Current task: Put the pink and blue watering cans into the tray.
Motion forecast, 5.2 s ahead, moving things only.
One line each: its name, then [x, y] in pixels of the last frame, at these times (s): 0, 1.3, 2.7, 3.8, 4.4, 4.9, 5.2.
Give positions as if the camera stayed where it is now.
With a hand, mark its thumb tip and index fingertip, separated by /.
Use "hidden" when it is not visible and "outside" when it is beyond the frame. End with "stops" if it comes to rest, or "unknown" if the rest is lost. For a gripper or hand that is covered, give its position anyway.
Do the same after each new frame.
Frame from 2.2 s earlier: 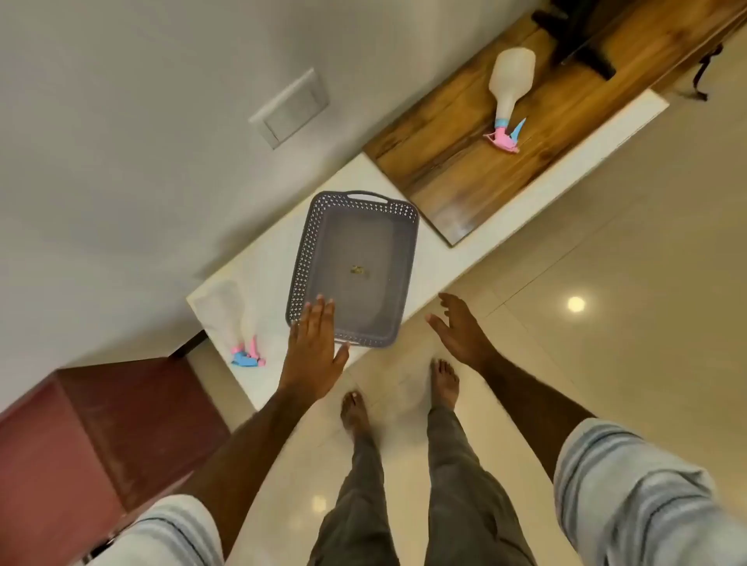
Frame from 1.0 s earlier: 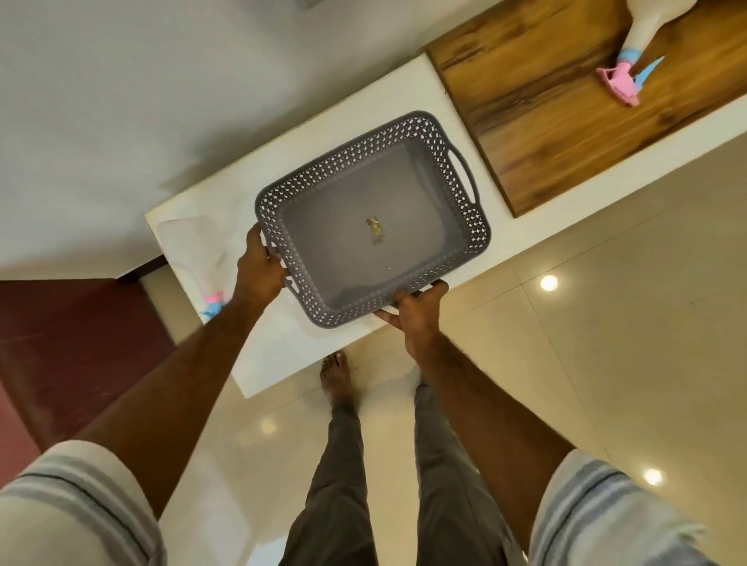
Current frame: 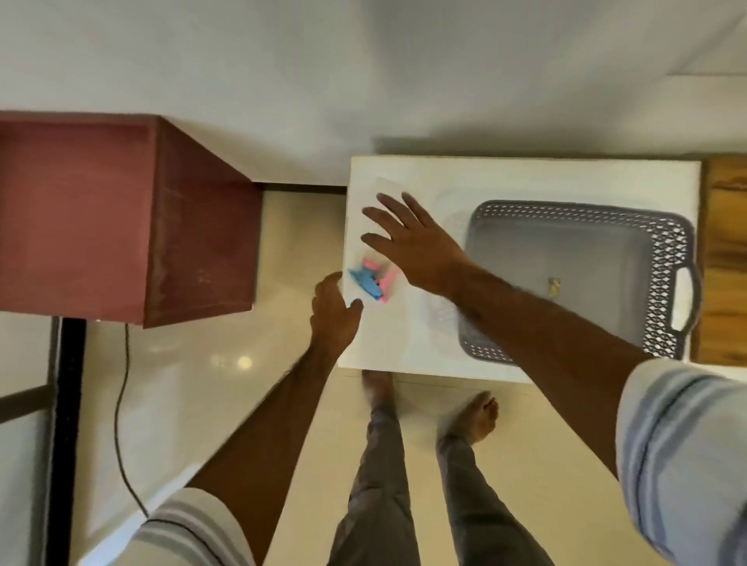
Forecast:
spray bottle with blue head and pink trigger: [383, 247] [529, 250] [514, 249] stops
spray bottle with pink head and blue trigger: outside outside outside outside [656, 303] [575, 252] [576, 254]
left hand: [358, 299]/[337, 275] [420, 320]/[429, 254] outside outside [710, 366]/[615, 292] [435, 309]/[419, 275] [444, 323]/[435, 276]
right hand: [409, 244]/[371, 231] [523, 264]/[528, 234] outside outside [691, 315]/[687, 278] [593, 265]/[592, 247] [606, 252]/[584, 237]

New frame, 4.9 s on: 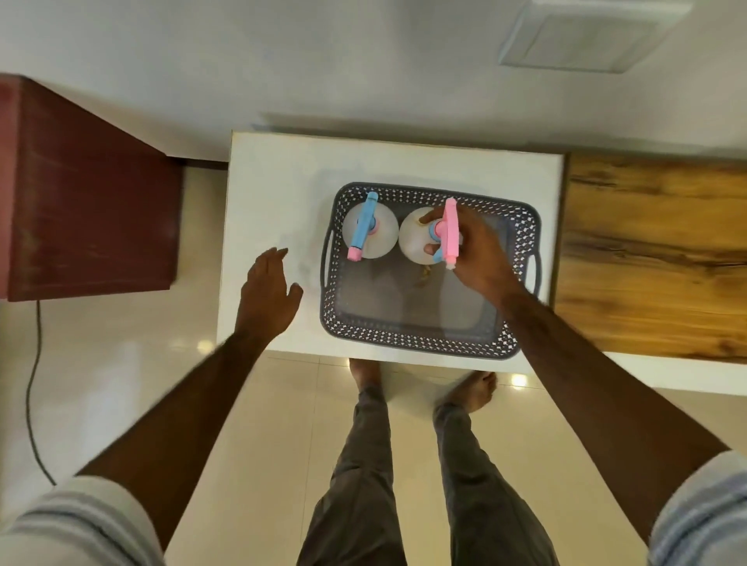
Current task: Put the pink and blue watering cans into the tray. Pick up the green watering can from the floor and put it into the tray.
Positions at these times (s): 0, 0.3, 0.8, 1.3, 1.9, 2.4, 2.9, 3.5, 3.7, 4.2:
left hand: [296, 287]/[283, 253] [312, 301]/[305, 255] [306, 334]/[297, 295] outside/[591, 526] outside outside outside outside outside outside
right hand: [430, 246]/[432, 229] [438, 234]/[420, 218] [469, 305]/[493, 254] outside outside outside outside outside outside outside

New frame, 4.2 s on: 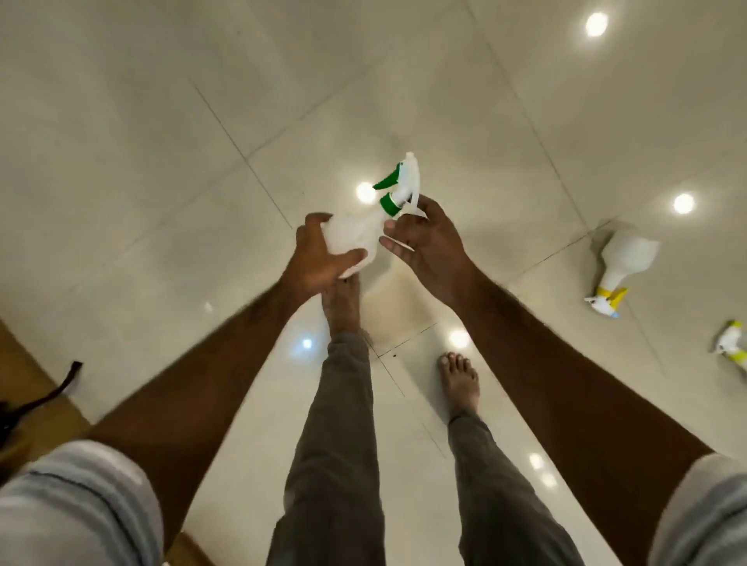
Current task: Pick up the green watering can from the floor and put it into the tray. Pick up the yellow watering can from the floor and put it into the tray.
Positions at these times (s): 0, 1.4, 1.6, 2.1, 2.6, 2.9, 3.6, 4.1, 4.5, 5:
spray bottle with green collar and trigger: [365, 225] outside outside outside outside outside outside stops

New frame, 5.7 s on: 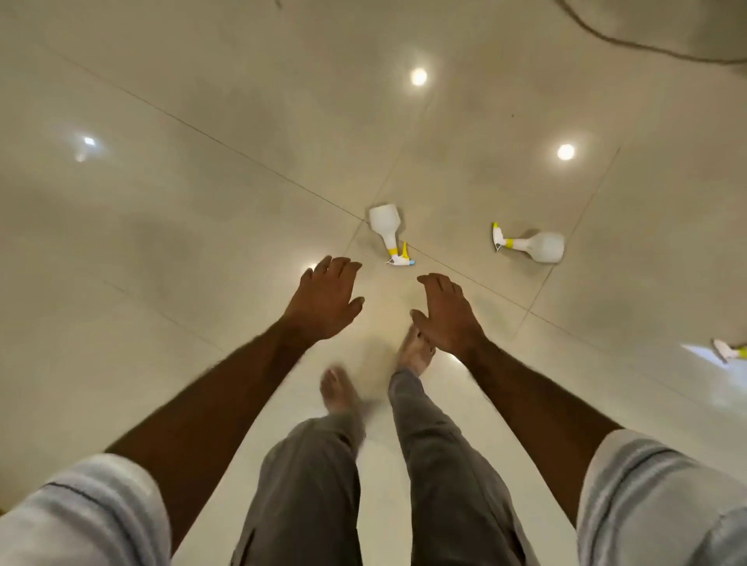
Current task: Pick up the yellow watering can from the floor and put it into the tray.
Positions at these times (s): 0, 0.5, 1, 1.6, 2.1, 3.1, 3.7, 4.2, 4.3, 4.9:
spray bottle with yellow trigger and blue nozzle: [389, 231] [389, 231] [384, 224] [250, 182] outside outside outside outside outside outside
left hand: [360, 298]/[355, 264] [375, 238]/[370, 217] [372, 209]/[363, 213] [227, 201]/[246, 203] outside outside outside outside outside outside
right hand: [415, 313]/[423, 280] [395, 255]/[402, 243] [386, 240]/[397, 221] [283, 175]/[290, 157] outside outside outside outside outside outside

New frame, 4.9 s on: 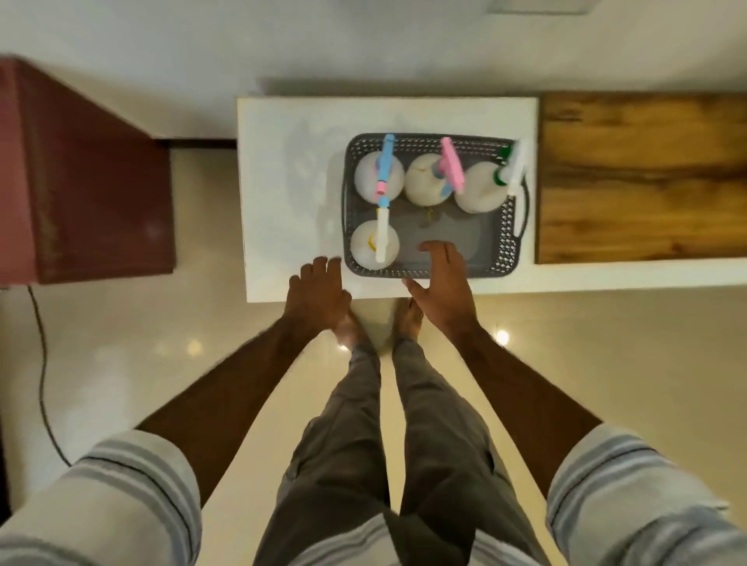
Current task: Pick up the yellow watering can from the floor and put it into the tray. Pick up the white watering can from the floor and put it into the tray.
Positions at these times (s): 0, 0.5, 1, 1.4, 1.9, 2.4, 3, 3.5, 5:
left hand: [345, 290]/[336, 260] [527, 426]/[557, 368] outside outside outside outside outside outside outside
right hand: [404, 283]/[421, 251] [570, 457]/[630, 411] outside outside outside outside outside outside outside

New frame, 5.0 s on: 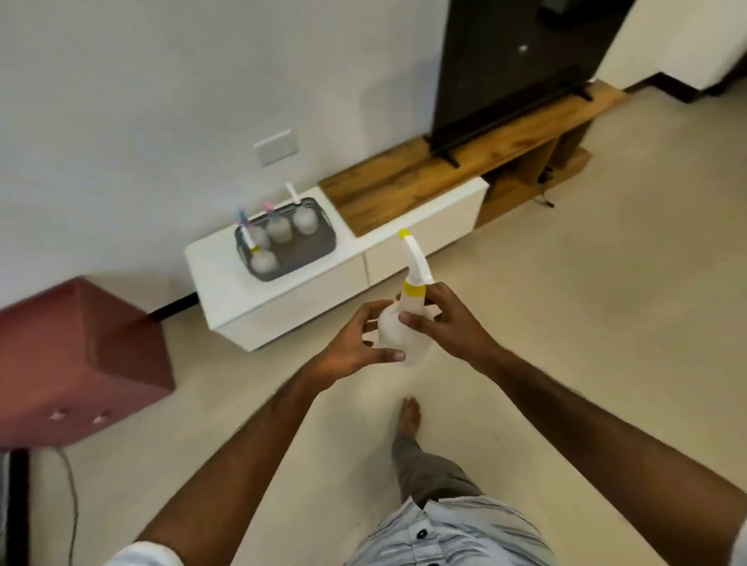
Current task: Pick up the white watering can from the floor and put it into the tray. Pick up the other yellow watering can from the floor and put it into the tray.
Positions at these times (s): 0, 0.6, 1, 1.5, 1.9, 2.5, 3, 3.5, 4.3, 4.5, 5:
spray bottle with yellow collar and yellow nozzle: [407, 317] [279, 239] [291, 233] [290, 243] [293, 249] [293, 245] [293, 245] hidden hidden hidden hidden
left hand: [410, 355]/[395, 304] [272, 255]/[260, 234] [235, 250]/[238, 242] [249, 264]/[248, 253] [251, 264]/[248, 253] [278, 238]/[285, 210] [418, 369]/[452, 344] outside outside outside outside
right hand: [402, 317]/[402, 301] [272, 233]/[274, 220] [285, 235]/[289, 225] [283, 242]/[287, 232] [286, 250]/[290, 238] [304, 237]/[327, 216] [432, 405]/[488, 407] outside outside outside outside

